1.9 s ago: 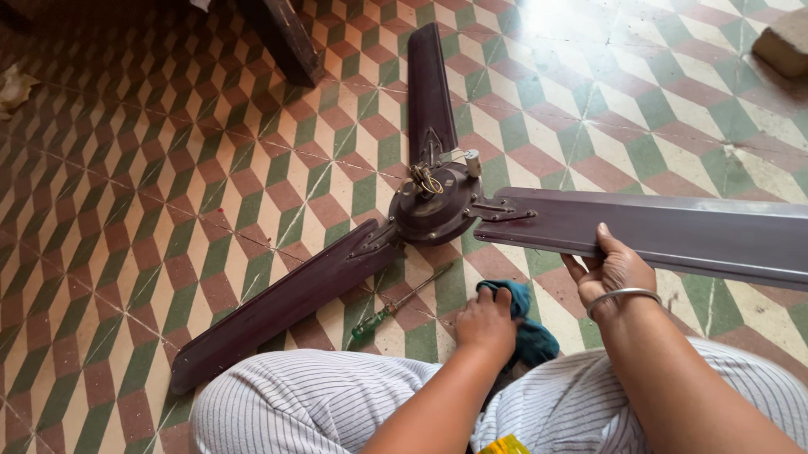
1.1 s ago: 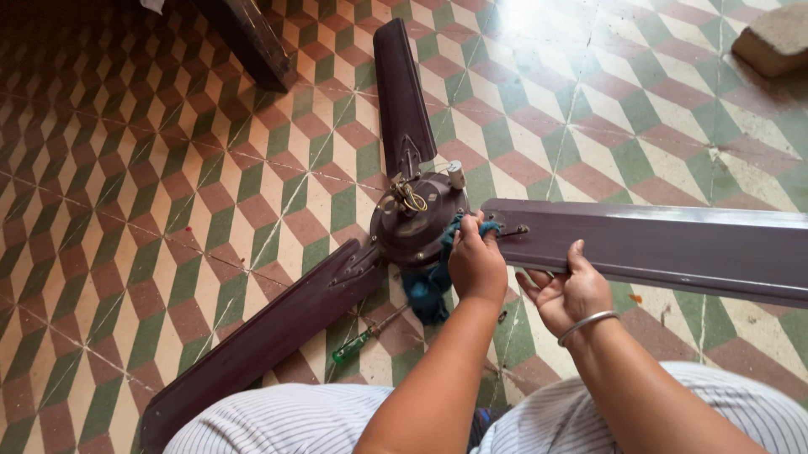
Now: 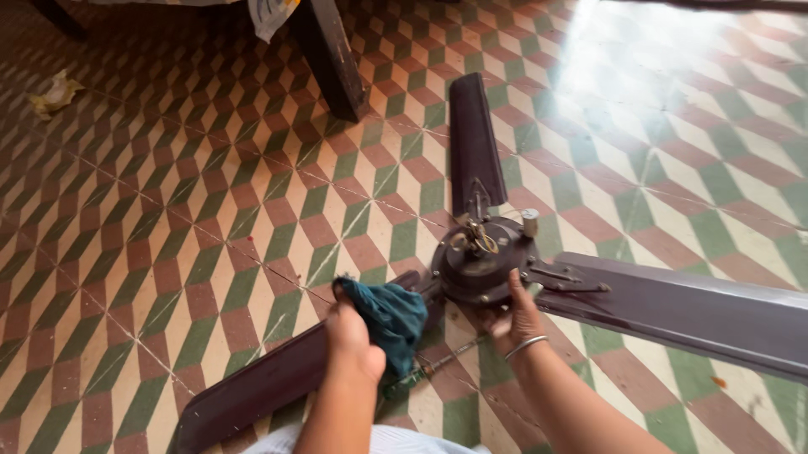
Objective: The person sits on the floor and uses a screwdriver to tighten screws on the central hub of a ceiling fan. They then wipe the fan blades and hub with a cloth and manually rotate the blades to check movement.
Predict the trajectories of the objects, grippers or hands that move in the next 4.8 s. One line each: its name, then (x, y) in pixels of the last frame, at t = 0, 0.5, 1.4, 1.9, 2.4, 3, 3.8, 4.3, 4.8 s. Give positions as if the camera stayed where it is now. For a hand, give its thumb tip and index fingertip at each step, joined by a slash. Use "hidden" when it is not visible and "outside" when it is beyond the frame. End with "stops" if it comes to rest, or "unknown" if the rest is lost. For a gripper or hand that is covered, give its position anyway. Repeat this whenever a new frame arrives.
maroon three-blade ceiling fan: (484, 259) (484, 259) (508, 248) (534, 267) (534, 263) (522, 258) (538, 253) (531, 241) (518, 229)
teal cloth: (391, 322) (458, 364) (367, 395) (351, 364) (263, 348) (258, 318) (356, 355) (413, 186) (457, 258)
left hand: (338, 282)/(369, 280) (414, 325)/(441, 337) (305, 373)/(326, 367) (466, 298)/(445, 283) (265, 328)/(254, 316) (304, 290)/(305, 269) (338, 339)/(329, 317) (422, 243)/(430, 228) (424, 245)/(432, 235)
right hand: (513, 274)/(505, 269) (522, 269)/(508, 262) (552, 253)/(537, 238) (580, 256)/(563, 241) (587, 256)/(572, 240) (582, 251)/(566, 225) (598, 245)/(577, 220) (596, 251)/(575, 230) (591, 248)/(565, 227)

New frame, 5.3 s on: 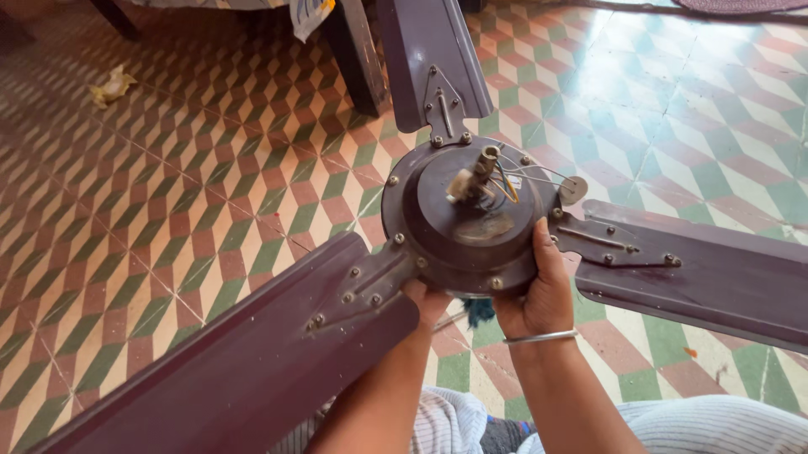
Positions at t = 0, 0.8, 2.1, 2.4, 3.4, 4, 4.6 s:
maroon three-blade ceiling fan: (472, 212) (481, 239) (502, 236) (504, 244) (502, 247) (510, 245) (499, 237)
teal cloth: (477, 309) (466, 326) (500, 274) (559, 262) (478, 285) (455, 369) (455, 369)
left hand: (417, 249)/(426, 240) (402, 264)/(430, 248) (527, 320)/(508, 321) (528, 318)/(542, 298) (480, 344)/(465, 352) (485, 230)/(445, 215) (519, 173)/(478, 187)
right hand: (544, 225)/(522, 208) (521, 275)/(541, 261) (564, 262)/(541, 242) (569, 270)/(562, 247) (583, 260)/(551, 235) (584, 259)/(554, 233) (571, 249)/(556, 250)

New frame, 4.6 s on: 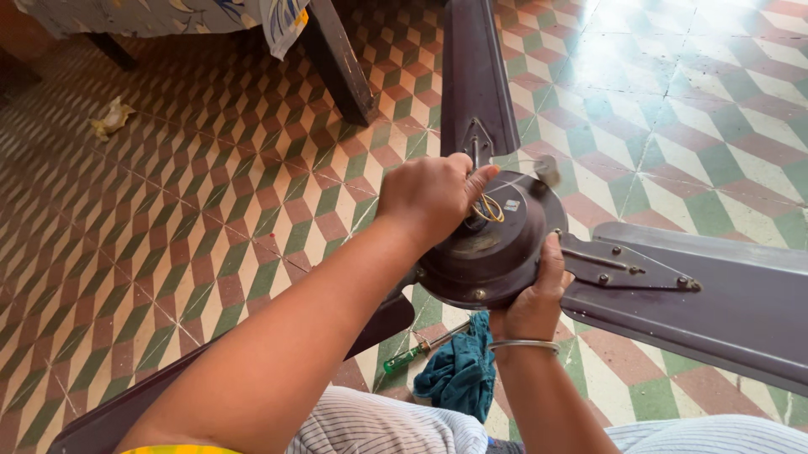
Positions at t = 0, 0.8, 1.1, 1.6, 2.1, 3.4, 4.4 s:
maroon three-blade ceiling fan: (485, 233) (432, 192) (429, 193) (439, 196) (435, 215) (440, 219) (439, 230)
left hand: (496, 169)/(459, 185) (399, 101)/(389, 136) (390, 105)/(381, 145) (413, 99)/(398, 137) (452, 137)/(423, 154) (450, 137)/(414, 161) (448, 156)/(412, 175)
right hand: (558, 240)/(546, 239) (460, 242)/(481, 196) (457, 231)/(479, 194) (492, 223)/(478, 214) (474, 238)/(460, 221) (625, 213)/(605, 191) (545, 260)/(546, 242)

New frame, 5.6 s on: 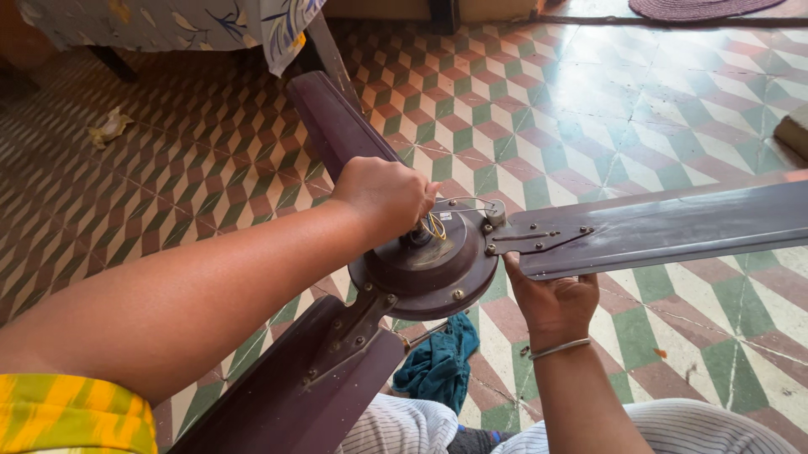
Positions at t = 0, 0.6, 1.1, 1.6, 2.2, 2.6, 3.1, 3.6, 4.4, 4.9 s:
maroon three-blade ceiling fan: (425, 252) (440, 221) (434, 227) (440, 240) (445, 243) (451, 241) (463, 240) (455, 234) (455, 240) (455, 242)
left hand: (435, 187)/(406, 207) (450, 154)/(416, 175) (453, 159)/(420, 174) (459, 174)/(428, 191) (460, 181)/(420, 200) (465, 191)/(427, 199) (465, 224)/(443, 204) (398, 300)/(410, 273) (420, 274)/(421, 259) (425, 276)/(419, 267)
right hand: (587, 240)/(565, 216) (629, 228)/(600, 204) (566, 246)/(539, 225) (495, 277)/(492, 268) (496, 284)/(497, 260) (497, 276)/(493, 264) (493, 276)/(493, 250) (503, 270)/(498, 253) (498, 266)/(492, 263) (496, 270)/(489, 259)

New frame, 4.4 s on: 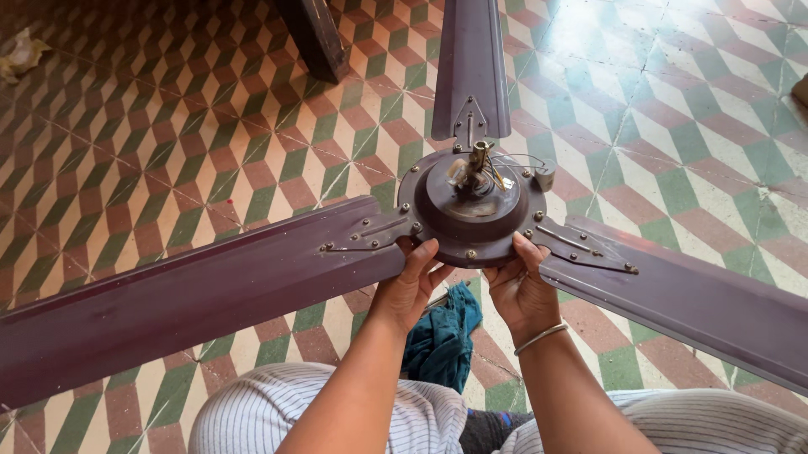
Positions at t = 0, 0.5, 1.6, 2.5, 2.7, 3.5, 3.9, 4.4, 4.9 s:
left hand: (432, 245)/(430, 227) (433, 244)/(425, 233) (437, 245)/(439, 229) (439, 249)/(444, 238) (439, 250)/(445, 239) (436, 247)/(437, 237) (437, 249)/(435, 240) stops
right hand: (518, 236)/(512, 232) (514, 239)/(505, 227) (513, 253)/(510, 251) (516, 258)/(498, 251) (515, 258)/(503, 252) (512, 255)/(502, 253) (511, 251)/(507, 249) (515, 262)/(501, 259) (514, 262)/(505, 260)

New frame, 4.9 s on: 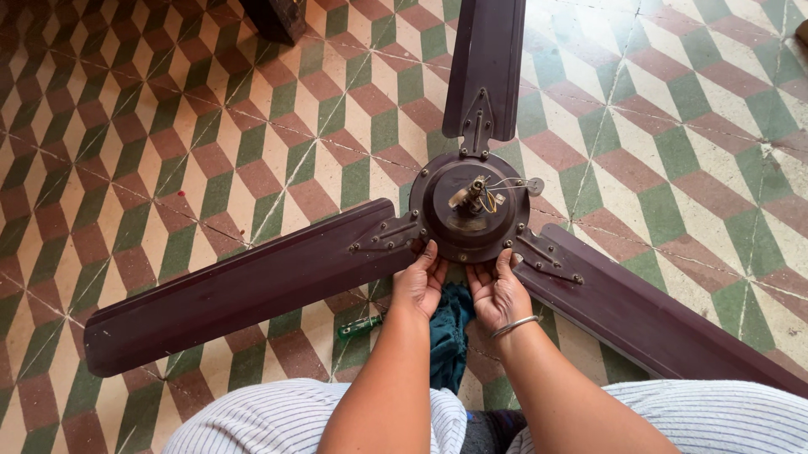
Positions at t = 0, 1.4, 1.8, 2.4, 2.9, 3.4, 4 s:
teal cloth: (448, 335) (437, 346) (449, 356) (474, 336) stops
green-handled screwdriver: (374, 322) (379, 315) (414, 313) hidden hidden hidden hidden
left hand: (433, 244)/(426, 237) (407, 310)/(399, 295) (409, 320)/(404, 301) (464, 286)/(429, 226) (470, 287)/(436, 228) (470, 286)/(436, 229) (476, 277)/(439, 222)
right hand: (509, 250)/(497, 247) (431, 336)/(441, 297) (477, 334)/(459, 311) (487, 284)/(522, 210) (491, 282)/(530, 211) (490, 275)/(532, 205) (488, 268)/(529, 200)

